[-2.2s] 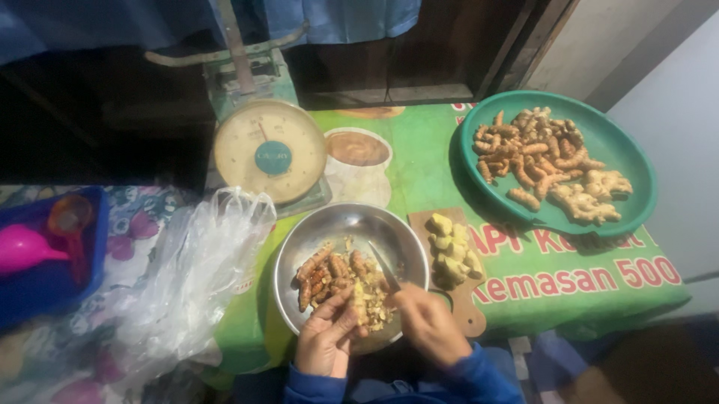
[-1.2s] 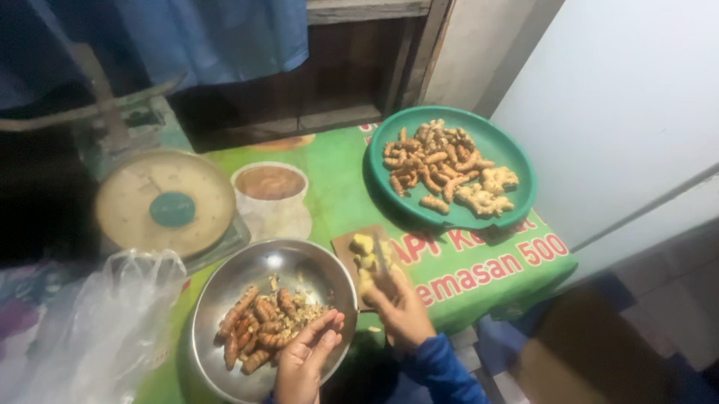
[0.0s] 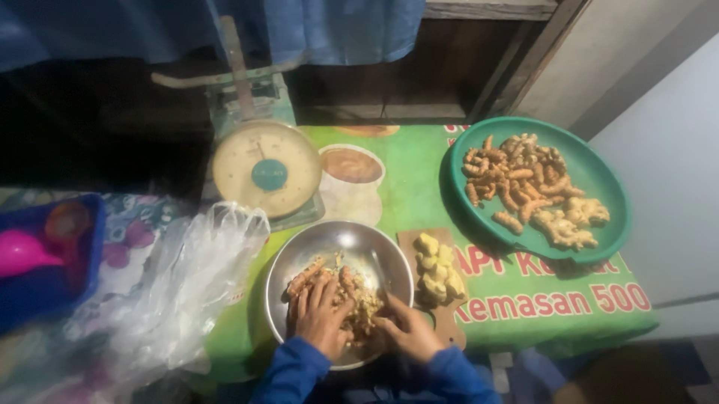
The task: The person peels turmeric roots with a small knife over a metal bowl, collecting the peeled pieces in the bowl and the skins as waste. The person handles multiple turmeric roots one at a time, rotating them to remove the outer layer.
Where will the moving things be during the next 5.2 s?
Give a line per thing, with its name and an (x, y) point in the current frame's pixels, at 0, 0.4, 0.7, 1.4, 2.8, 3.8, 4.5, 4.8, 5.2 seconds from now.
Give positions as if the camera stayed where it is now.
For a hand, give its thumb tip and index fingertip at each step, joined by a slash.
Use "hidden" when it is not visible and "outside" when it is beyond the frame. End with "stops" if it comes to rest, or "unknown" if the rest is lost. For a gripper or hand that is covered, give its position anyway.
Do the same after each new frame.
small knife: (383, 287) (391, 287) (400, 288) (404, 306) (394, 305) (362, 338) (363, 339) (373, 335) (373, 338)
turmeric root: hidden (339, 315) (339, 315) hidden (343, 317) (351, 315) (355, 319) (363, 329) (362, 331)
bunch of unpeeled turmeric roots: (311, 286) (309, 271) (313, 271) (314, 283) stops
left hand: (346, 338)/(351, 303) (332, 273)/(324, 252) (322, 267)/(311, 252) (354, 319)/(353, 306) (347, 316)/(339, 291) (346, 340)/(346, 295) (348, 340)/(348, 301) (365, 345)/(363, 308) (361, 343)/(361, 305)
right hand: (377, 320)/(381, 288) (378, 311)/(376, 292) (389, 309)/(384, 301) (396, 322)/(390, 315) (404, 327)/(391, 308) (379, 363)/(375, 333) stops

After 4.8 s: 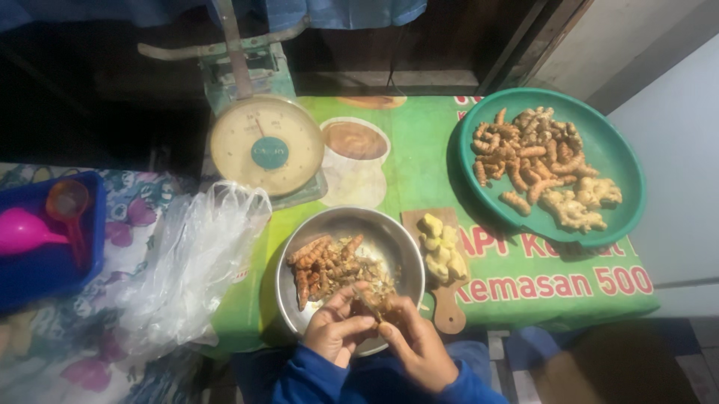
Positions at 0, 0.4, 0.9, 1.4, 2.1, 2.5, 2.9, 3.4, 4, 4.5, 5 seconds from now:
small knife: (374, 311) (374, 314) (369, 299) (396, 317) (359, 312) (359, 314) (356, 307) (374, 302) (368, 304) (380, 309) (361, 314)
turmeric root: (365, 305) (364, 308) (366, 308) (358, 296) (347, 293) (348, 294) (350, 295) (369, 310) (365, 314) (356, 299) (349, 292)
left hand: (366, 320)/(365, 284) (363, 319)/(363, 282) (368, 315)/(367, 281) (351, 305)/(351, 270) (340, 317)/(340, 267) (345, 318)/(345, 270) (351, 318)/(352, 277) (366, 324)/(372, 285) (361, 323)/(368, 285) (350, 315)/(352, 270) (349, 315)/(342, 268)
right hand: (381, 328)/(378, 306) (383, 334)/(377, 305) (381, 313)/(374, 292) (394, 291)/(377, 300) (381, 336)/(374, 302) (377, 338)/(368, 307) (373, 330)/(366, 306) (385, 309)/(375, 290) (380, 314)/(373, 290) (390, 319)/(376, 294) (381, 336)/(370, 304)

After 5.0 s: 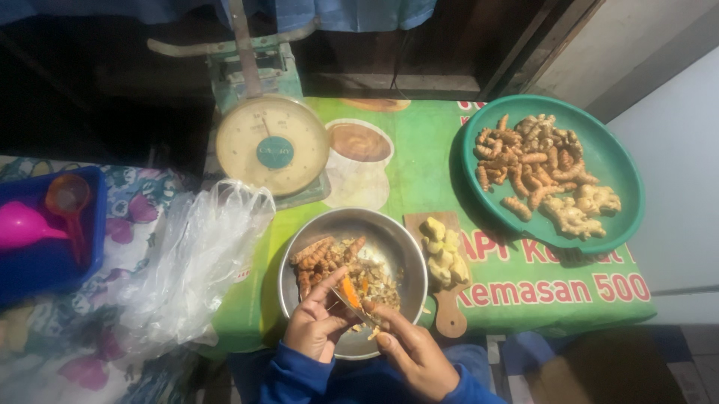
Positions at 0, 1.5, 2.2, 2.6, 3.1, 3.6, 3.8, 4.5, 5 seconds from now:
small knife: (362, 316) (362, 289) (365, 299) (347, 304) (343, 298) (338, 293) (351, 281) (338, 307) (343, 292)
turmeric root: (349, 294) (364, 308) (339, 283) (336, 280) (337, 291) (338, 300) (347, 306) (325, 284) (340, 301)
left hand: (349, 317)/(342, 269) (359, 317)/(363, 283) (343, 302)/(333, 257) (336, 305)/(330, 262) (334, 310)/(336, 274) (331, 311)/(336, 277) (340, 325)/(347, 290) (322, 307)/(316, 263) (339, 315)/(338, 278)
right hand: (381, 338)/(370, 306) (377, 311)/(368, 286) (375, 319)/(369, 288) (367, 326)/(358, 296) (356, 317)/(348, 290) (355, 315)/(348, 287) (359, 300)/(356, 272) (356, 331)/(349, 299) (354, 315)/(351, 292)

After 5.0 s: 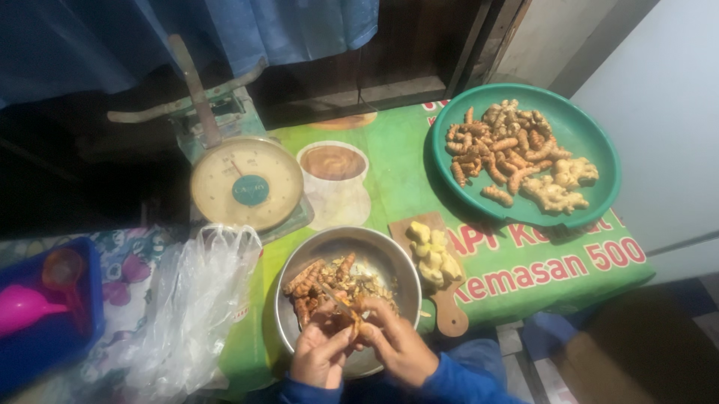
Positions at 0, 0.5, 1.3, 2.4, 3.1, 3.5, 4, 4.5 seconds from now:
small knife: (347, 310) (344, 307) (367, 308) (357, 303) (354, 307) (368, 307) (347, 322) (358, 305)
turmeric root: (347, 319) (348, 321) (340, 311) (361, 323) (360, 329) (343, 308) (336, 302) (360, 323)
left hand: (348, 333)/(342, 295) (343, 332)/(340, 295) (338, 325)/(332, 286) (356, 334)/(355, 302) (353, 344)/(353, 309) (342, 326)/(334, 283) (335, 330)/(325, 282) (356, 336)/(353, 296)
right hand: (362, 331)/(355, 308) (367, 331)/(355, 304) (378, 320)/(365, 297) (369, 319)/(360, 300) (373, 323)/(362, 301) (380, 320)/(366, 296) (371, 342)/(359, 314) (375, 323)/(364, 299)

